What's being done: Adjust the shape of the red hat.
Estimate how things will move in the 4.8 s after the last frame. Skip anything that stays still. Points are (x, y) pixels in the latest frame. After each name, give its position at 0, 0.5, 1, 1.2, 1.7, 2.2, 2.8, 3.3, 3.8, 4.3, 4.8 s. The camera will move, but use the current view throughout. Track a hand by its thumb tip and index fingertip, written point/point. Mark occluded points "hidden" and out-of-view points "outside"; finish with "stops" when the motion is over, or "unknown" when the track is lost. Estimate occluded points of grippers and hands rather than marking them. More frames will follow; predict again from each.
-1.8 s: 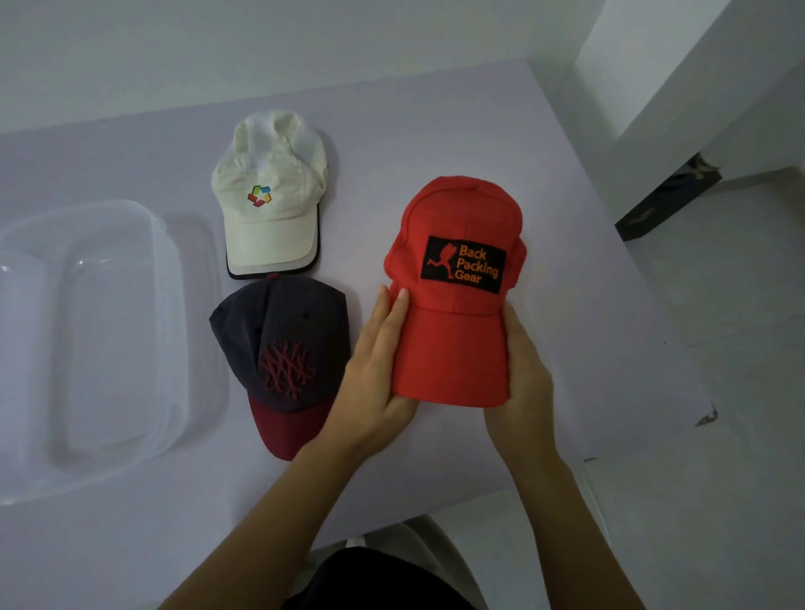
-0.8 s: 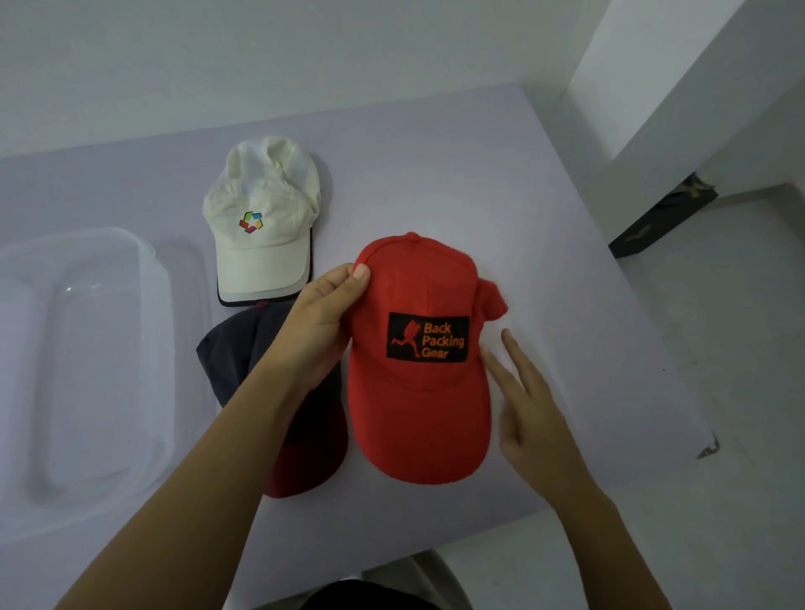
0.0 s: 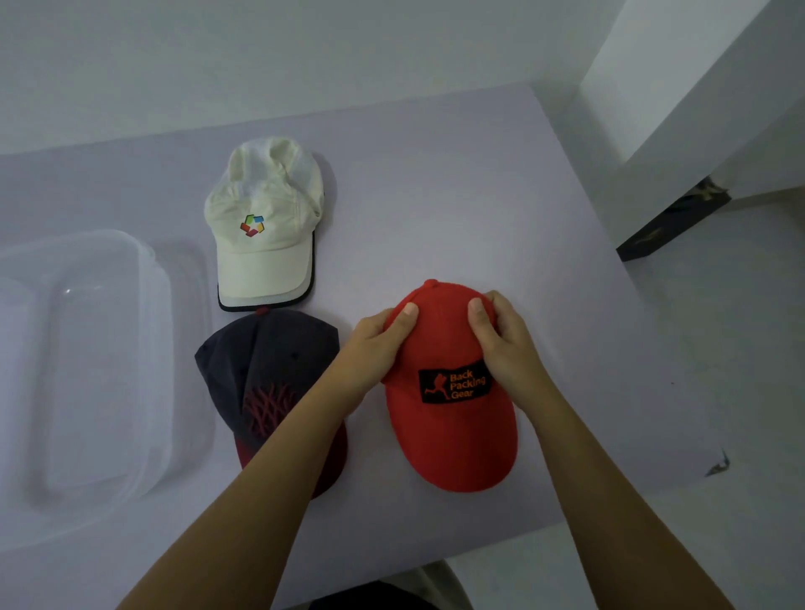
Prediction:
red cap with black patch: (450, 384) (433, 381) (435, 376) stops
left hand: (416, 303)/(431, 311) (398, 297)/(396, 321) (393, 289)/(392, 315) (386, 291)/(396, 316) (401, 284)/(403, 304) (404, 290)/(407, 308) (404, 284)/(402, 312) (409, 280)/(398, 314) (419, 277)/(419, 312) (408, 273)/(399, 306) (405, 271)/(400, 307)
right hand: (468, 299)/(464, 318) (462, 314)/(458, 335) (458, 302)/(462, 330) (462, 288)/(467, 316) (450, 278)/(442, 298) (431, 291)/(422, 303) (431, 270)/(435, 312) (432, 273)/(425, 304) (436, 268)/(429, 302) (462, 274)/(447, 323) (460, 276)/(454, 323)

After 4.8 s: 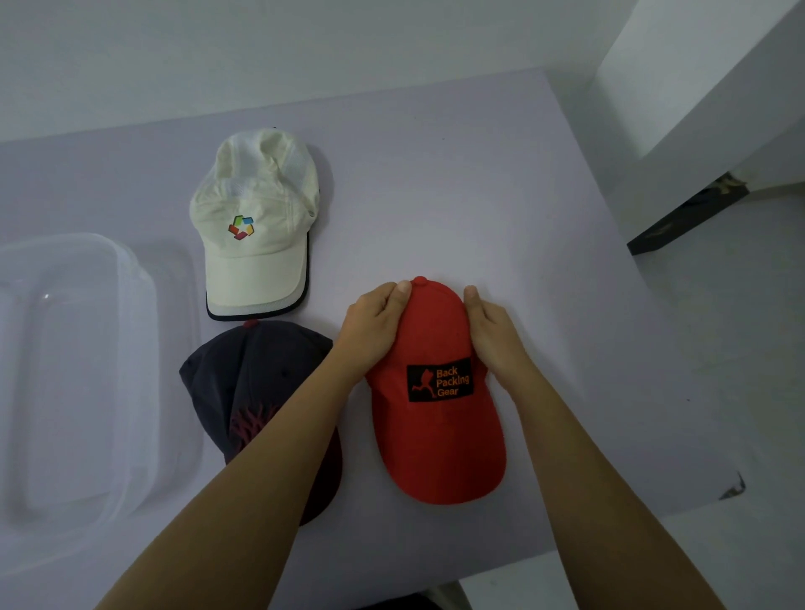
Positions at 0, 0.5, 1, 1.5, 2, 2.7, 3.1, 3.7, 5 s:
red cap with black patch: (438, 389) (435, 386) (434, 387) (444, 372) (443, 367) (441, 373) (439, 363) (437, 358) (431, 367)
left hand: (406, 280)/(400, 318) (389, 284)/(392, 312) (399, 283)/(396, 315) (407, 281)/(397, 317) (389, 303)/(393, 323) (360, 333)/(357, 319) (354, 311)/(368, 326) (379, 287)/(381, 301) (364, 310)/(373, 317)
right hand: (465, 285)/(458, 334) (471, 303)/(476, 338) (451, 286)/(448, 316) (458, 273)/(448, 292) (459, 267)/(458, 292) (511, 304)/(491, 305) (490, 305)/(480, 325) (476, 268)/(462, 287) (483, 312)/(474, 323)

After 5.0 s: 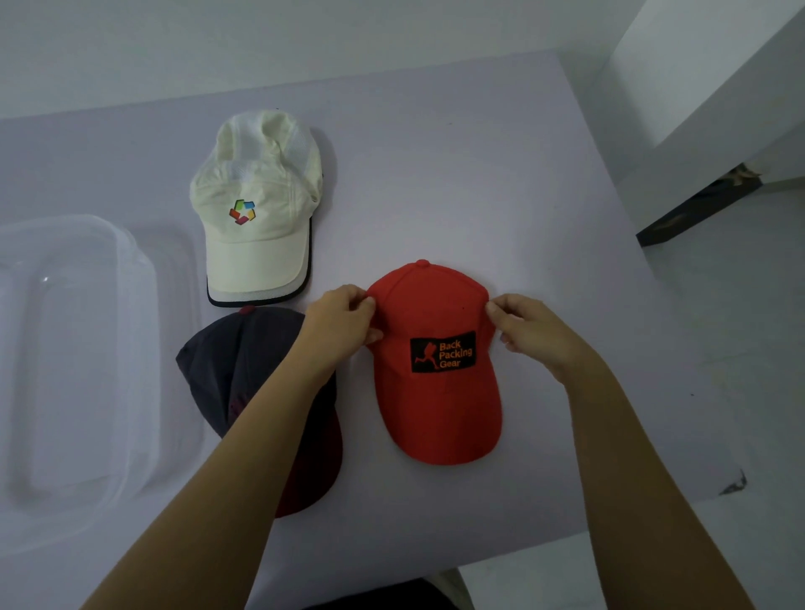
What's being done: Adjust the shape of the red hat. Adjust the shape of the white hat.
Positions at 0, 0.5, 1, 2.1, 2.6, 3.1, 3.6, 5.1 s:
red cap with black patch: (435, 358) (407, 342) stops
white cap with colorful star logo: (255, 210) (255, 210) (255, 210) (202, 145) (176, 147) (205, 178) (163, 193) (175, 190)
left hand: (367, 298)/(376, 306) (310, 243)/(318, 234) (190, 263)/(215, 232) (191, 206)/(149, 139) (140, 175)/(139, 128) (77, 154)/(43, 80) (93, 97)/(106, 91) (55, 37)/(92, 75)
right hand: (489, 302)/(479, 313) (528, 232)/(526, 227) (305, 277)/(290, 219) (239, 203)/(236, 152) (195, 208)/(208, 172) (246, 236)/(246, 152) (273, 251)/(221, 155) (190, 180)/(217, 141)

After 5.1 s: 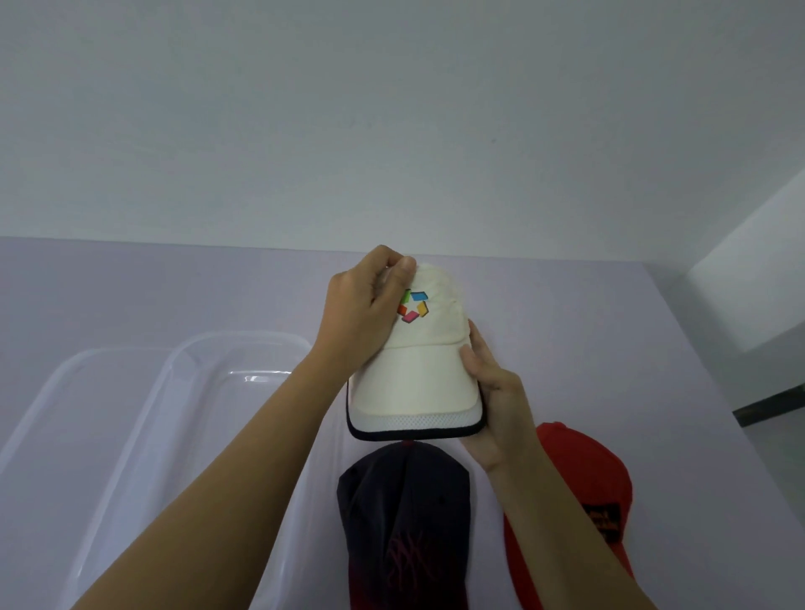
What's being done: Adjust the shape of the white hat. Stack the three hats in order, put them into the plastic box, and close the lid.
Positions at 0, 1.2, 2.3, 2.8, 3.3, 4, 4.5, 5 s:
white cap with colorful star logo: (416, 346) (449, 371) (447, 382) (448, 385) (451, 380) (449, 366) stops
navy cap with maroon brim: (405, 541) (405, 541) (405, 541) (405, 541) (405, 541) (405, 541) (406, 559) (409, 557)
left hand: (405, 255)/(406, 273) (442, 370)/(430, 363) (433, 330)/(427, 330) (421, 328)/(423, 337) (438, 392)/(427, 390) (446, 389)/(419, 359) (403, 503)/(391, 462) (403, 522)/(403, 472)
right hand: (451, 348)/(445, 314) (470, 392)/(463, 382) (473, 348)/(468, 331) (474, 337)/(481, 338) (468, 416)/(469, 381) (472, 408)/(477, 372) (431, 523)/(434, 452) (436, 528)/(415, 463)

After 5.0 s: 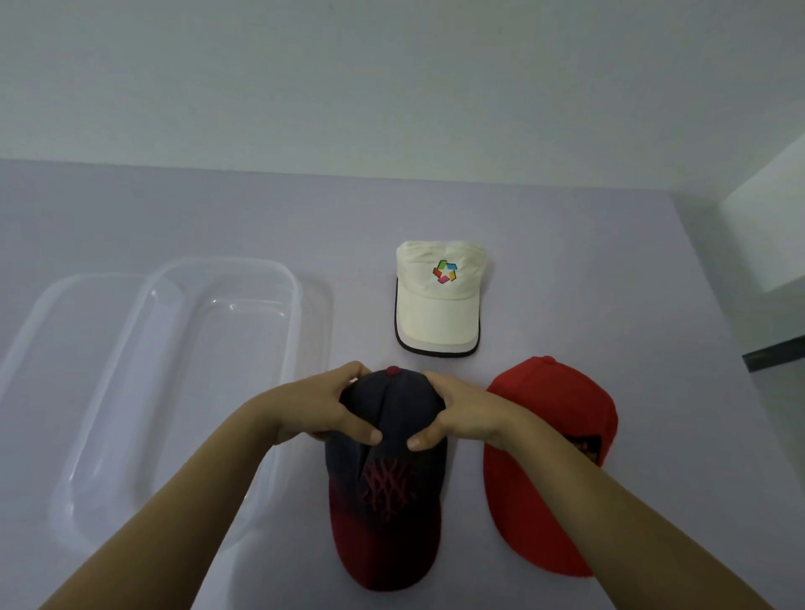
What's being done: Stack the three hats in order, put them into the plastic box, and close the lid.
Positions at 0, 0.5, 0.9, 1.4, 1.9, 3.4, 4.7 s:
red cap with black patch: (537, 478) (537, 478) (537, 478) (537, 478) (537, 478) (490, 454) (235, 328)
navy cap with maroon brim: (386, 475) (385, 464) (223, 424) (157, 426) (197, 430) (203, 443) (119, 429)
left hand: (376, 444)/(382, 399) (371, 458)/(397, 420) (196, 414)/(238, 384) (132, 423)/(182, 391) (191, 398)/(205, 335) (483, 439)/(501, 399) (170, 321)/(200, 316)
right hand: (411, 451)/(396, 392) (403, 438)/(394, 374) (225, 397)/(258, 313) (244, 426)/(286, 391) (255, 435)/(286, 396) (495, 461)/(508, 386) (122, 447)/(182, 331)

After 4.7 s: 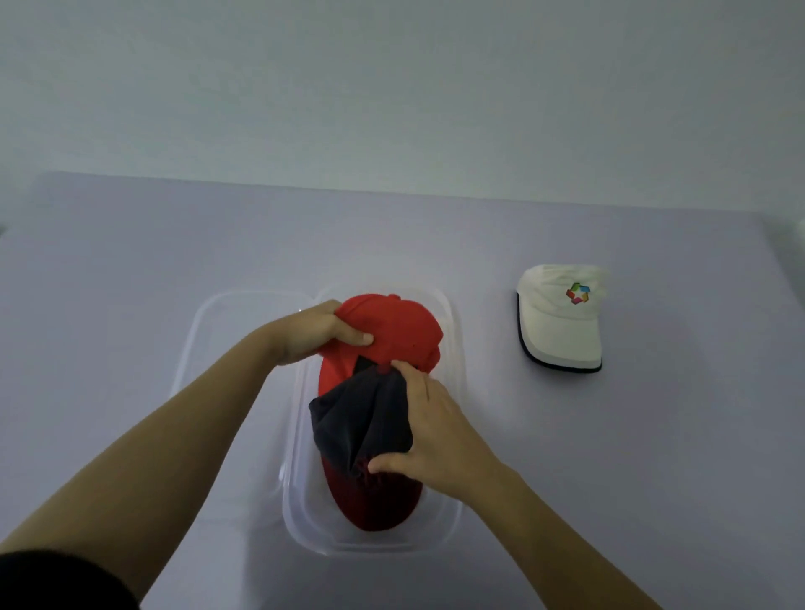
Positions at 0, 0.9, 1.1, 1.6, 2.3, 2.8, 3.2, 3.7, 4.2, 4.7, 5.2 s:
red cap with black patch: (386, 345) (383, 332) (384, 331) (352, 333) (352, 333) (352, 333) (352, 333) (369, 327) (362, 342) (365, 351) (368, 355)
white cap with colorful star logo: (561, 316) (561, 316) (561, 316) (561, 316) (577, 386) (581, 404) (576, 379) (397, 236) (370, 234) (389, 298) (389, 303)
navy cap with maroon brim: (367, 444) (377, 435) (378, 435) (387, 415) (387, 415) (387, 415) (387, 415) (378, 447) (363, 455) (366, 456) (370, 453)
left hand: (374, 343)/(384, 337) (361, 327)/(355, 326) (348, 327)/(350, 327) (461, 285)/(437, 252) (588, 372)/(520, 337) (604, 398)/(599, 362) (585, 367)/(575, 363) (391, 228)/(376, 212) (355, 230)/(333, 227) (365, 298)/(364, 305) (368, 314)/(357, 324)
right hand: (362, 459)/(391, 353) (377, 407)/(437, 329) (382, 395)/(435, 333) (534, 327)/(564, 298) (593, 432)/(613, 388) (596, 457)/(614, 406) (624, 455)/(645, 388) (372, 423)/(424, 330) (361, 451)/(399, 328) (361, 453)/(402, 336) (387, 399)/(410, 323)

